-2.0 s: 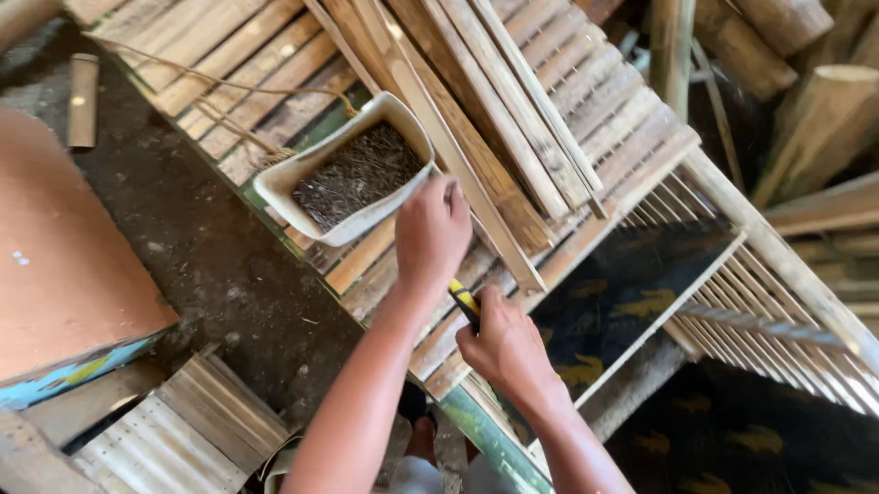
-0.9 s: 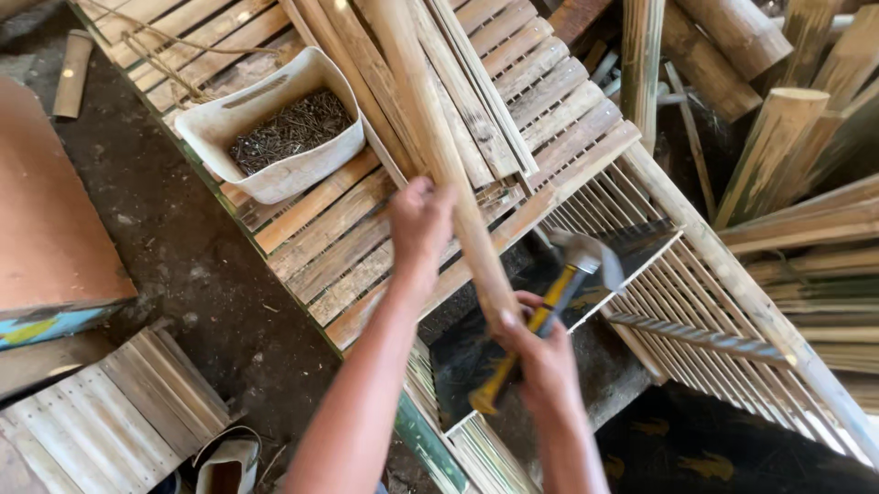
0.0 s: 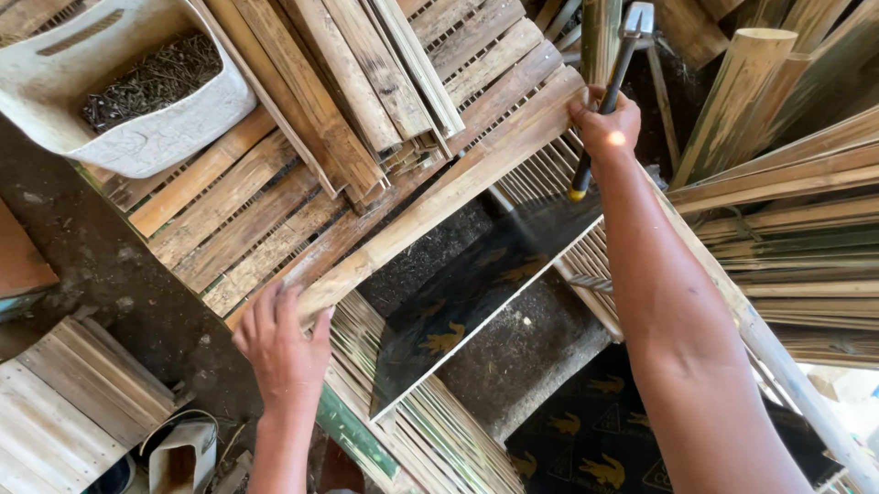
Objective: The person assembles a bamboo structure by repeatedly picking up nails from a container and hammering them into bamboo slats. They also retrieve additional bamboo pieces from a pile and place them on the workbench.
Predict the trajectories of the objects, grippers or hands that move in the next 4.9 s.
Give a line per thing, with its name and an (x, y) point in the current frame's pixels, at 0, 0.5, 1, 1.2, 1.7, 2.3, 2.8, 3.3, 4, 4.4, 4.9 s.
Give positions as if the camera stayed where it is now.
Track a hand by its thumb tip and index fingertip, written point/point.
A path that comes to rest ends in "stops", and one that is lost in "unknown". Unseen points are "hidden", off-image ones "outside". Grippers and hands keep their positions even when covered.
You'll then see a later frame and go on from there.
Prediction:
claw hammer with yellow and black handle: (610, 99) (622, 97) (624, 99) (628, 100) (633, 107) (624, 107) (614, 105) (599, 113) (656, 127) (635, 166) (654, 150)
white plastic container of nails: (130, 85) (130, 85) (130, 85) (121, 72) (238, 228) (264, 221) stops
bamboo slat: (439, 196) (447, 233) (466, 231) (475, 236) (478, 243) (460, 242) (446, 235) (452, 213) (418, 243) stops
left hand: (336, 316)/(307, 288) (331, 358)/(311, 336) (299, 262)/(285, 244) (204, 113)/(168, 69) (276, 290)/(286, 286) (289, 244)/(300, 231) (285, 223)/(281, 219) (473, 219)/(473, 210) (573, 111)/(571, 104) (577, 111)/(576, 105) (575, 136)/(565, 85)
right hand: (570, 106)/(586, 93) (581, 103)/(594, 91) (583, 107)/(598, 94) (588, 105)/(602, 95) (594, 114)/(606, 104) (585, 115)/(602, 103) (577, 111)/(590, 102) (566, 114)/(585, 105) (638, 128)/(641, 120) (621, 219)/(614, 233) (658, 183)/(633, 204)

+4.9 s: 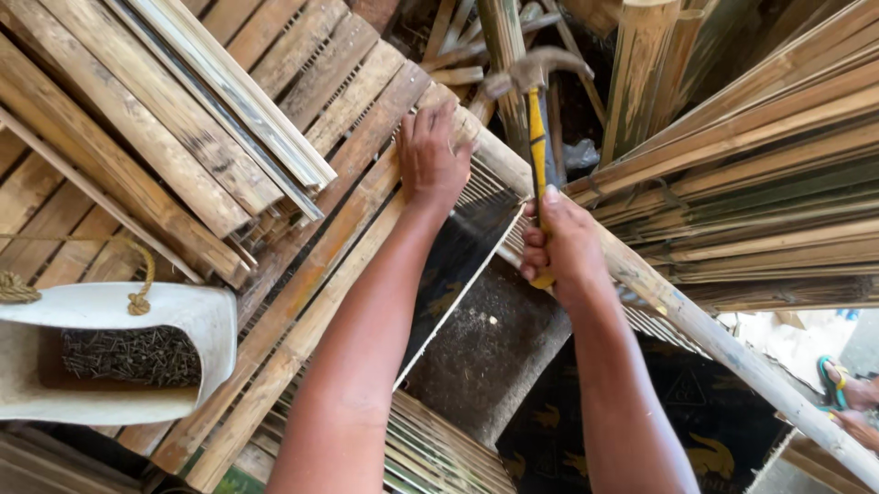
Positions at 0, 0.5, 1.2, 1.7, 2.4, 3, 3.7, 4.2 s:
claw hammer with yellow and black handle: (541, 158) (554, 161) (557, 161) (426, 307) (367, 433) (334, 453) (330, 450) (342, 445)
small metal nail: hidden hidden hidden hidden hidden (223, 416) (255, 406) (251, 406)
left hand: (474, 145)/(449, 97) (480, 139)/(447, 94) (452, 136)/(441, 95) (211, 333)/(220, 316) (188, 282)/(173, 279) (225, 442)/(217, 431) (253, 416)/(240, 404) (260, 419)/(233, 406)
right hand: (551, 192)/(533, 215) (549, 234)/(534, 254) (527, 201)/(521, 219) (434, 363)/(421, 366) (368, 484)/(368, 490) outside outside outside

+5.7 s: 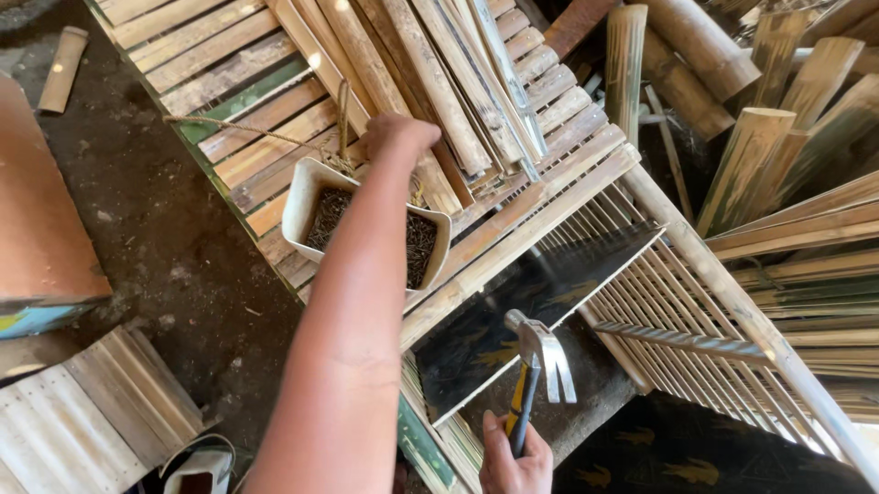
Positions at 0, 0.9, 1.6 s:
claw hammer with yellow and black handle: (525, 391) (698, 247) (683, 201)
bamboo slat: (375, 80) (458, 329) (545, 300)
left hand: (425, 143)/(400, 139) (518, 359)/(508, 345) (428, 401)/(420, 375)
right hand: (488, 415)/(492, 435) (664, 255)/(666, 247) (653, 202)/(661, 201)

